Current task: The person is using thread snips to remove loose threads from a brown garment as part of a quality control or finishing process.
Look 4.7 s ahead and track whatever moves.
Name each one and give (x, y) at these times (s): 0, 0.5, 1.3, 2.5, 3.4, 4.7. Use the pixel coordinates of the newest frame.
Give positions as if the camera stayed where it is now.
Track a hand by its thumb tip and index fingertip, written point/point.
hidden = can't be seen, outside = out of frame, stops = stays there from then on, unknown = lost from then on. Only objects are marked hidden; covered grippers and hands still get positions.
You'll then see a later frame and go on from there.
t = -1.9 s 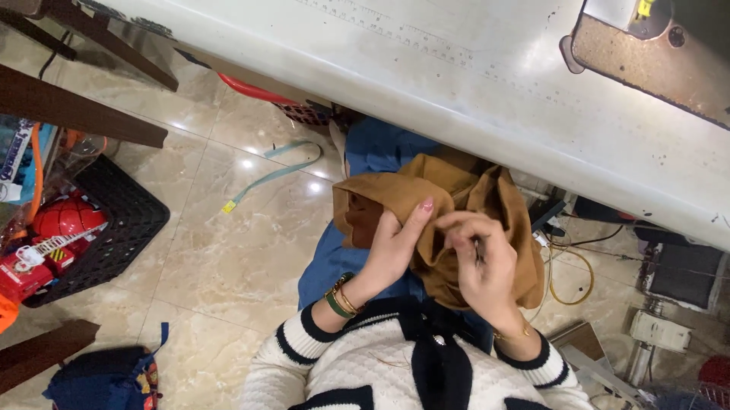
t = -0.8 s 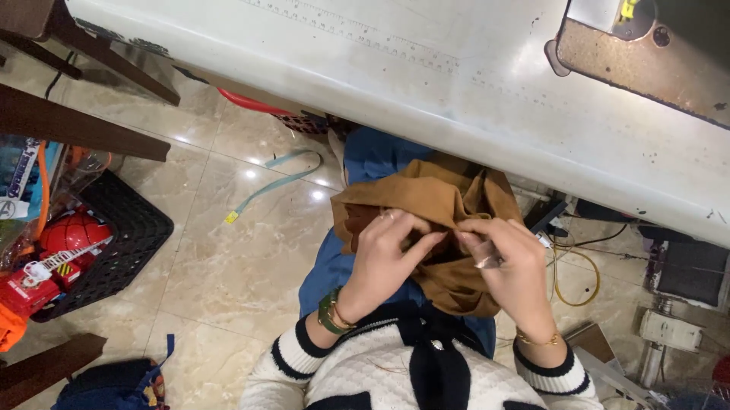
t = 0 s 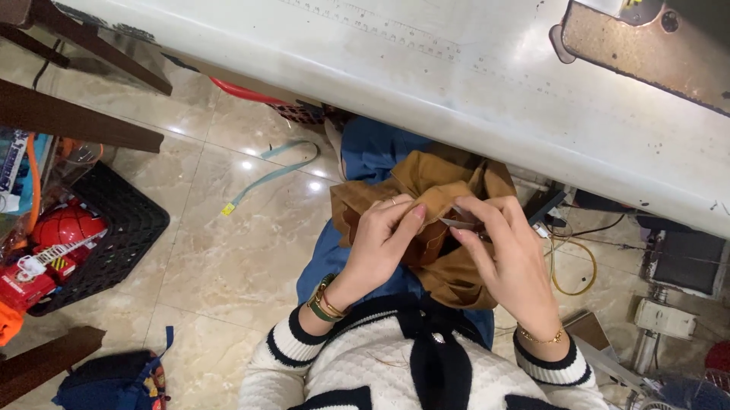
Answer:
brown garment: (433, 216) (431, 216) (433, 217) (436, 215) (437, 222) (451, 223)
metal thread snips: (465, 223) (463, 222) (507, 229) (473, 269) (502, 236) (659, 264)
left hand: (421, 206)/(415, 239) (422, 208)/(414, 241) (423, 211)/(418, 240) (404, 213)/(417, 220) (396, 201)/(377, 202) (278, 231)/(283, 207)
right hand: (457, 229)/(459, 199) (453, 227)/(454, 199) (465, 224)/(492, 181) (451, 267)/(450, 274) (471, 238)/(469, 219) (654, 221)/(674, 236)

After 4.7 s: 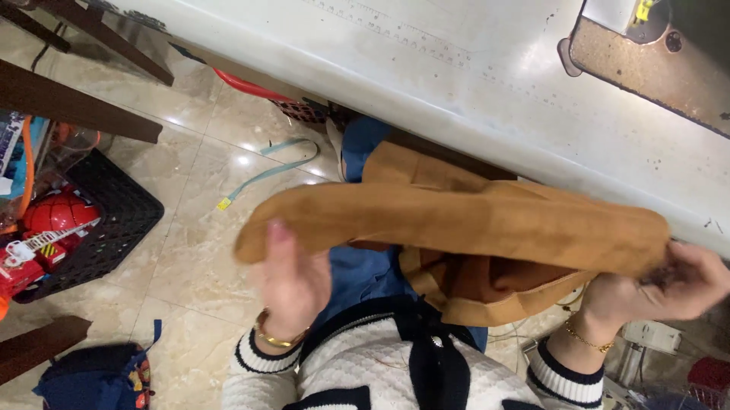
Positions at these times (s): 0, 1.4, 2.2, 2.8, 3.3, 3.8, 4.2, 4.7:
brown garment: (456, 228) (452, 216) (455, 218) (450, 215) (446, 216) (451, 214) (449, 211) (444, 219)
metal thread snips: (656, 277) (463, 249) (482, 235) (491, 222) (476, 264) (473, 248) (494, 259) (485, 248)
left hand: (284, 229)/(291, 204) (436, 222)/(435, 258) (435, 227)/(455, 218) (420, 216)/(434, 219) (400, 209)/(412, 217) (417, 209)/(424, 204) (437, 217)/(445, 220) (414, 210)/(428, 215)
right hand: (652, 235)/(671, 250) (456, 242)/(474, 188) (451, 224)/(464, 212) (476, 207)/(473, 212) (459, 244)/(461, 251) (445, 225)/(449, 221) (466, 226)/(461, 234) (473, 228)/(472, 236)

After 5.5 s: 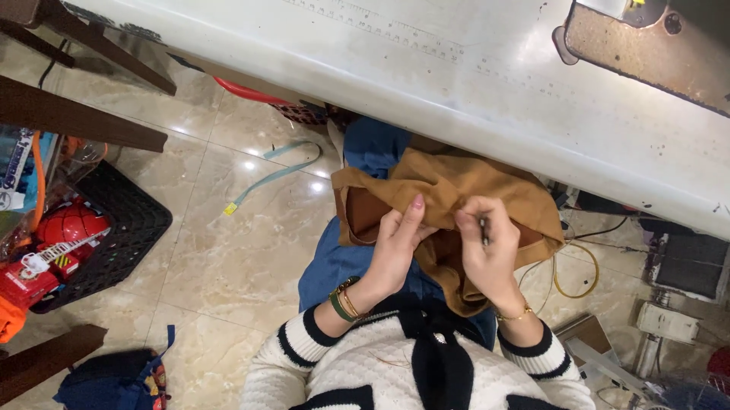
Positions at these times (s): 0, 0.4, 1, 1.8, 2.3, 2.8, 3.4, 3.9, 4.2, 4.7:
brown garment: (445, 211) (444, 207) (445, 213) (446, 208) (448, 209) (447, 211) (446, 211) (457, 217) (457, 219) (452, 214)
metal thread snips: (485, 231) (490, 234) (527, 229) (476, 222) (519, 222) (492, 235) (478, 242) (487, 268) (481, 256) (499, 258)
left hand: (417, 202)/(436, 207) (401, 188)/(420, 198) (447, 219)/(446, 218) (423, 199)/(429, 213) (425, 200)/(430, 216) (436, 217)/(426, 219) (433, 227)/(445, 241) (435, 240)/(433, 238) (432, 241)/(435, 234) (404, 220)/(413, 227)
right hand: (464, 209)/(463, 211) (452, 225)/(472, 201) (491, 205)/(489, 209) (461, 232)/(469, 201) (492, 214)/(514, 180) (461, 213)/(468, 214) (467, 225)/(467, 229) (460, 273)/(450, 258) (452, 249)/(453, 241) (489, 221)/(490, 232)

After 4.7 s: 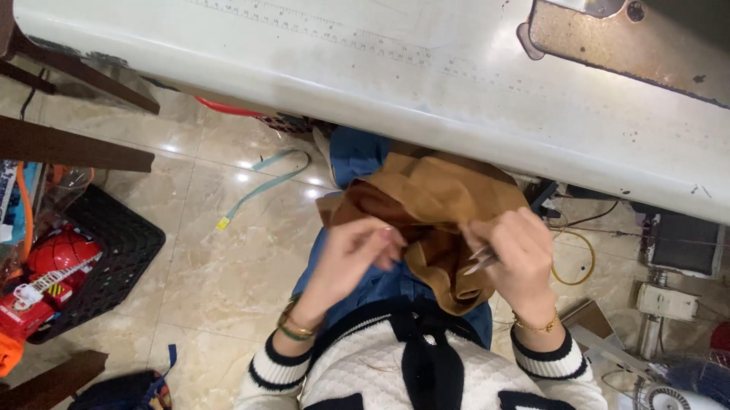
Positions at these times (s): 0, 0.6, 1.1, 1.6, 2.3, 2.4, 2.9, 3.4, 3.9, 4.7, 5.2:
metal thread snips: (482, 257) (456, 273) (443, 245) (434, 227) (457, 229) (456, 231) (455, 245) (439, 258) (449, 279) (465, 232) (526, 200)
left hand: (385, 227)/(395, 232) (410, 218)/(378, 237) (383, 206)/(381, 192) (406, 215)/(412, 200) (407, 218)/(416, 210) (406, 218)/(414, 213) (415, 218)/(425, 210) (388, 196)/(402, 197) (380, 194)/(395, 196) (418, 232)/(401, 218) (403, 214)/(410, 227)
right hand: (471, 221)/(472, 232) (432, 257)/(444, 271) (431, 251)/(436, 227) (424, 234)/(429, 194) (424, 224)/(446, 190) (421, 218)/(430, 203) (438, 221)/(438, 231) (426, 231)/(434, 252) (430, 272)/(432, 281) (450, 216)/(436, 209) (507, 203)/(514, 172)

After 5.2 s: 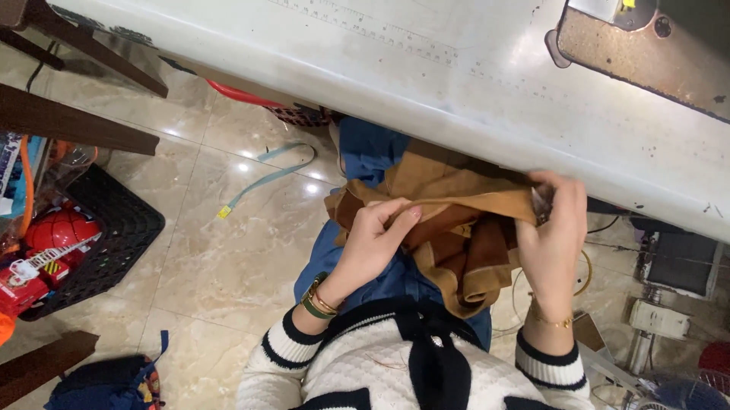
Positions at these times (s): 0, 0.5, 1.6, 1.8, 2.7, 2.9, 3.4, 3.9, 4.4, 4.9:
brown garment: (439, 216) (441, 208) (456, 210) (468, 209) (463, 211) (449, 215) (449, 210) (442, 216) (440, 210) (442, 204)
metal thread snips: (542, 205) (459, 235) (473, 242) (471, 244) (471, 257) (478, 238) (470, 256) (477, 259) (508, 232) (458, 226)
left hand: (418, 211)/(423, 224) (415, 208)/(411, 236) (431, 219)/(430, 235) (437, 222)/(435, 226) (396, 191)/(403, 203) (408, 205)/(408, 218) (404, 229)/(407, 245) (406, 211)/(420, 213) (410, 216)/(421, 200) (427, 219)/(437, 202)
right hand: (522, 207)/(532, 176) (438, 236)/(447, 192) (437, 225)/(444, 222) (444, 228)/(450, 227) (453, 264)/(441, 242) (437, 234)/(457, 187) (447, 237)/(444, 230) (466, 234)/(468, 237) (490, 235)/(506, 198) (445, 227)/(456, 191)

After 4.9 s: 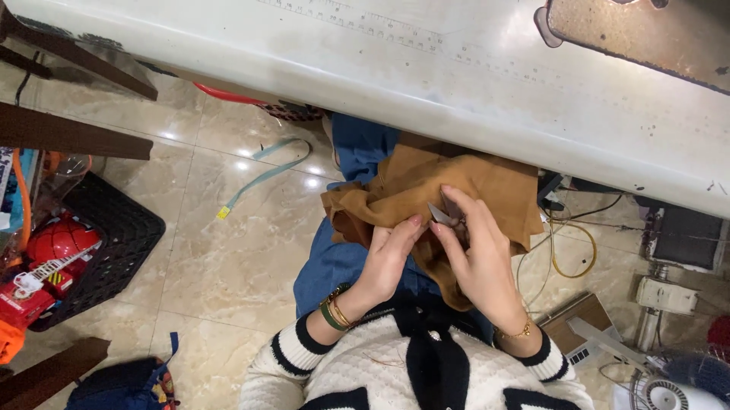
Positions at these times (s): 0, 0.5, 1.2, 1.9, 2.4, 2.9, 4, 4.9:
metal thread snips: (452, 221) (469, 232) (479, 224) (471, 244) (480, 239) (464, 261) (505, 241) (466, 228)
left hand: (421, 215)/(430, 197) (420, 222)/(436, 217) (407, 204)/(420, 205) (396, 197)/(412, 201) (434, 210)/(435, 198) (404, 191)/(413, 176) (439, 218)/(443, 212) (427, 202)/(429, 223)
right hand: (438, 223)/(448, 186) (428, 220)/(438, 199) (459, 206)/(458, 215) (449, 226)/(454, 221) (454, 219)/(456, 223) (438, 251)/(440, 254) (475, 221)/(475, 214) (450, 236)/(458, 206)

